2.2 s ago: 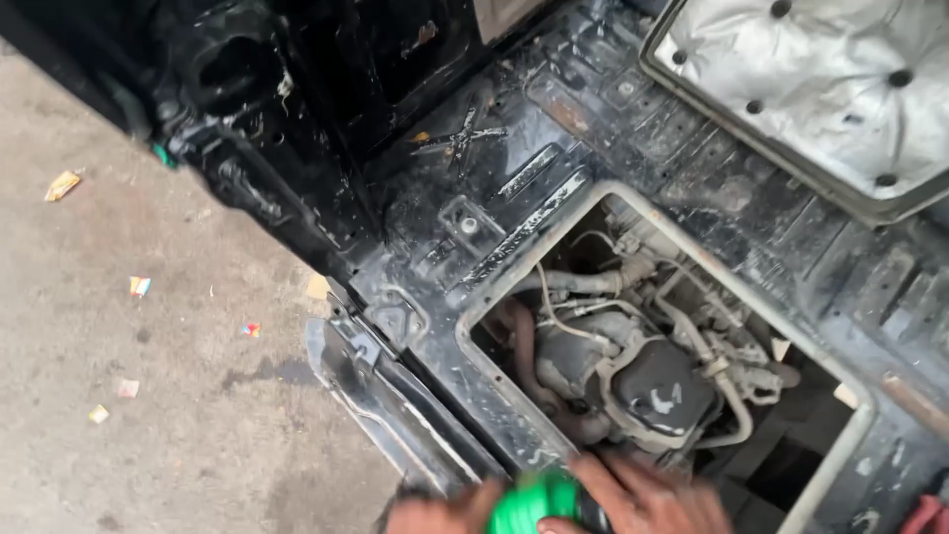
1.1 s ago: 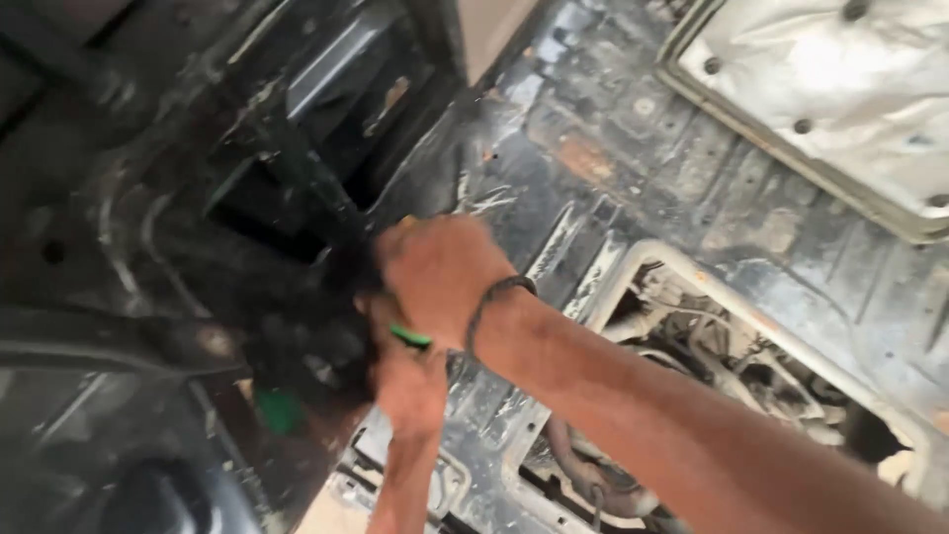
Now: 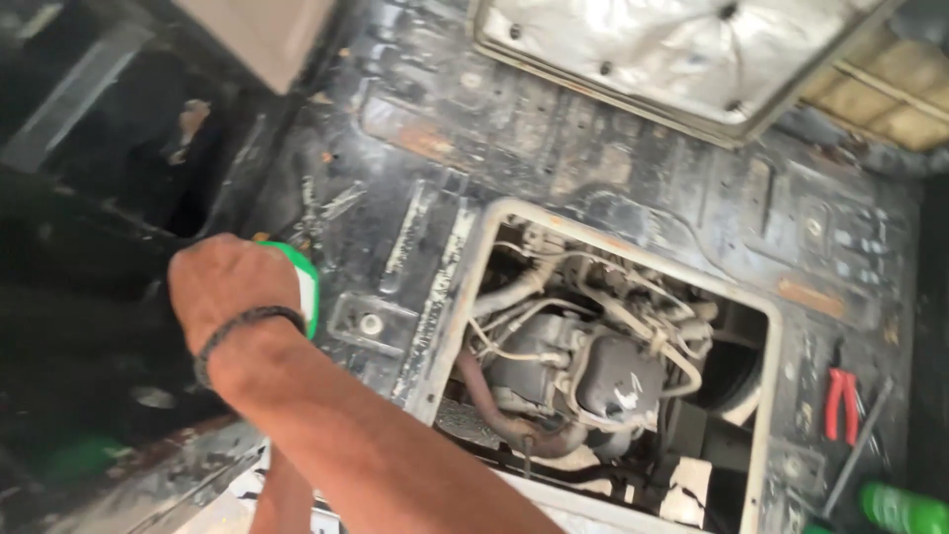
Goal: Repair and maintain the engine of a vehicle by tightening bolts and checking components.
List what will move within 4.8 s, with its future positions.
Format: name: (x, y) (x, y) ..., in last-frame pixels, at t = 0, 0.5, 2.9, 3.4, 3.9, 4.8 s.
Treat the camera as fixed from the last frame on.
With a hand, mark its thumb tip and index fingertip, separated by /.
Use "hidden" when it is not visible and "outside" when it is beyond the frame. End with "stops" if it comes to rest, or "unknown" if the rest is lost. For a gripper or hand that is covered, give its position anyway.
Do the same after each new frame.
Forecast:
green oil jug with white label: (294, 289) (314, 287) stops
T-handle socket wrench: (857, 448) (857, 448) (770, 395) (737, 372) (726, 364) (693, 353)
dark rag: hidden (386, 485) hidden hidden outside (672, 274)
left hand: (310, 319)/(234, 303) (394, 455)/(371, 429) unknown
right hand: (205, 282)/(216, 276) outside/(514, 533) (819, 401)/(812, 403) (780, 371)/(786, 374) (766, 358)/(765, 362) (712, 341)/(731, 354)

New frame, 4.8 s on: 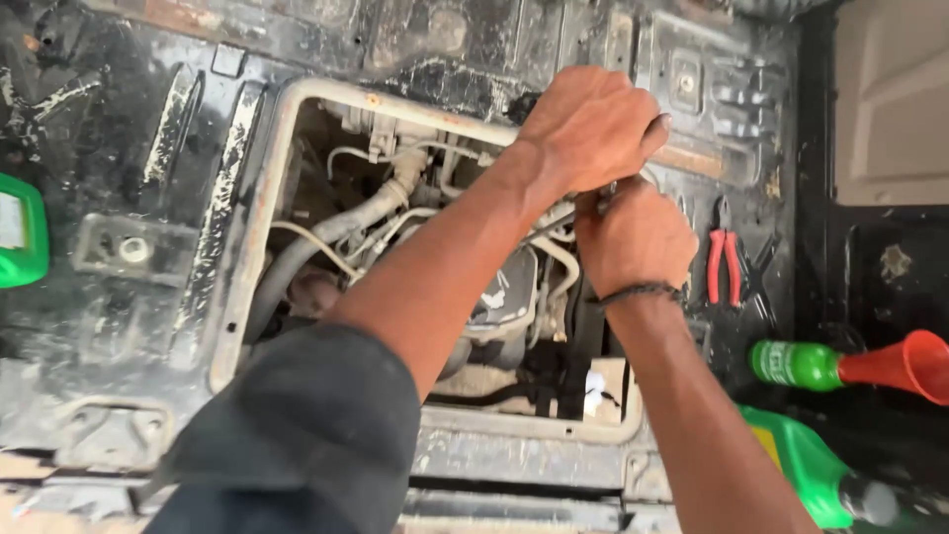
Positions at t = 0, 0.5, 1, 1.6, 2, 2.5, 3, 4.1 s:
T-handle socket wrench: (575, 212) (611, 178) (558, 229) (569, 223) (600, 204) (585, 216) (602, 205) (608, 211)
dark rag: (523, 107) (425, 185) (328, 262) (376, 371) (374, 382) stops
left hand: (667, 114)/(623, 125) (621, 133)/(585, 138) (380, 249)/(355, 276) (456, 360)/(442, 365) stops
right hand: (589, 185)/(617, 199) (601, 177)/(636, 187) (560, 133)/(566, 125) (617, 180)/(592, 120) (670, 129)/(670, 106) (645, 147)/(636, 159) (647, 161)/(633, 158) (636, 134)/(639, 149)

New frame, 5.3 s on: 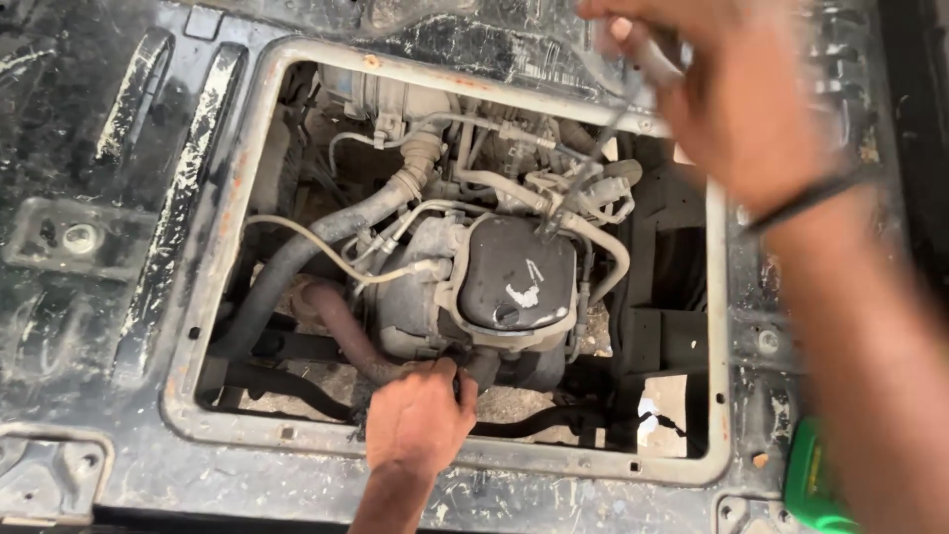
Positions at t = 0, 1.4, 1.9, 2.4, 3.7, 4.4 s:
T-handle socket wrench: (611, 131) (798, 204) (889, 68) (766, 49) (764, 33) (764, 33)
dark rag: (363, 403) hidden hidden hidden (391, 408) (408, 402)
grey ring-shaped engine shroud: (512, 286) (512, 286) (512, 286) (512, 286) (512, 286) (537, 286)
right hand: (649, 36)/(650, 36) (590, 232)/(587, 226) (787, 198)/(784, 210) (775, 137)/(794, 128) (606, 290)/(602, 292) (594, 318)/(588, 325)

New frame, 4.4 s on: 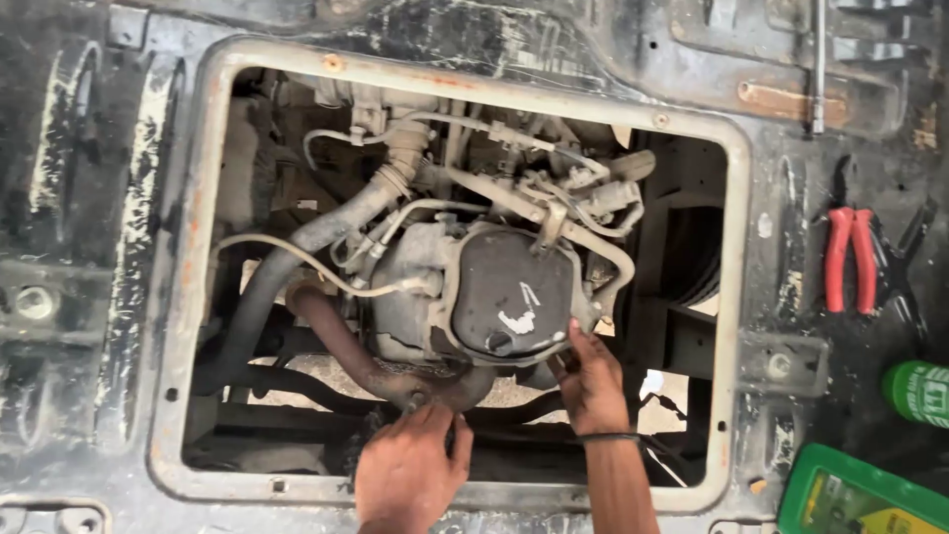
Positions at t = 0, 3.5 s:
T-handle socket wrench: (819, 62) (836, 242)
grey ring-shaped engine shroud: (513, 300) outside
right hand: (577, 325)/(572, 329) outside

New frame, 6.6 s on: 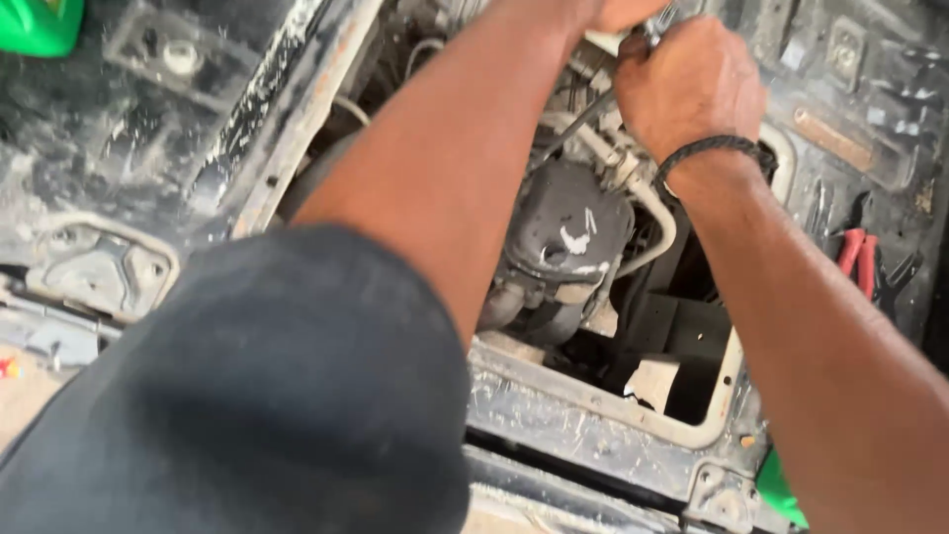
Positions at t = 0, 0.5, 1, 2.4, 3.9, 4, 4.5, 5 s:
T-handle socket wrench: (596, 107) (598, 99) (611, 81) (627, 69) hidden (586, 70) (633, 103) (616, 70)
right hand: (634, 47)/(664, 76) (643, 50)/(674, 75) (653, 14)/(697, 36) outside unknown

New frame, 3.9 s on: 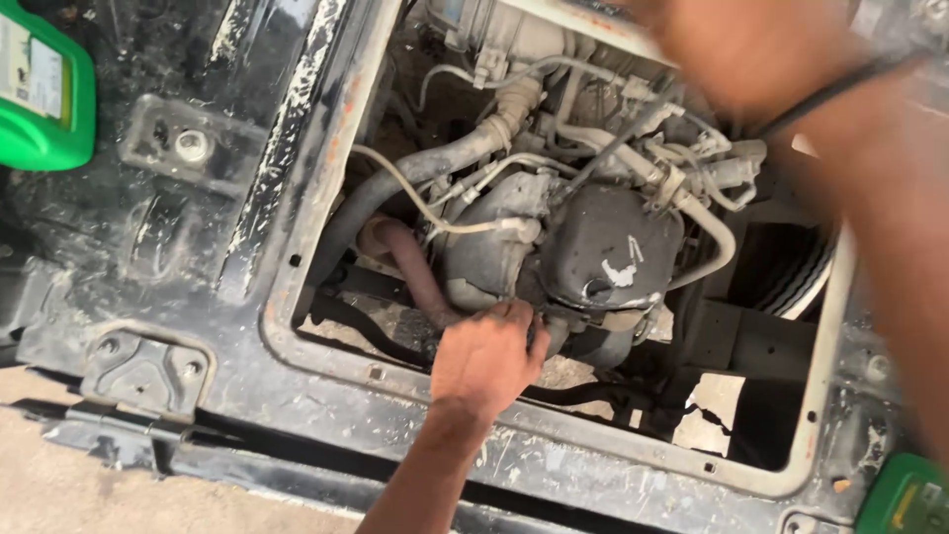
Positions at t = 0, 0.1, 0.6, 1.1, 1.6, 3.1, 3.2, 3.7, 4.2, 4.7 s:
T-handle socket wrench: hidden (605, 148) (657, 180) (637, 152) (619, 143) (645, 177) (634, 155) (676, 173) (685, 186) (675, 183)

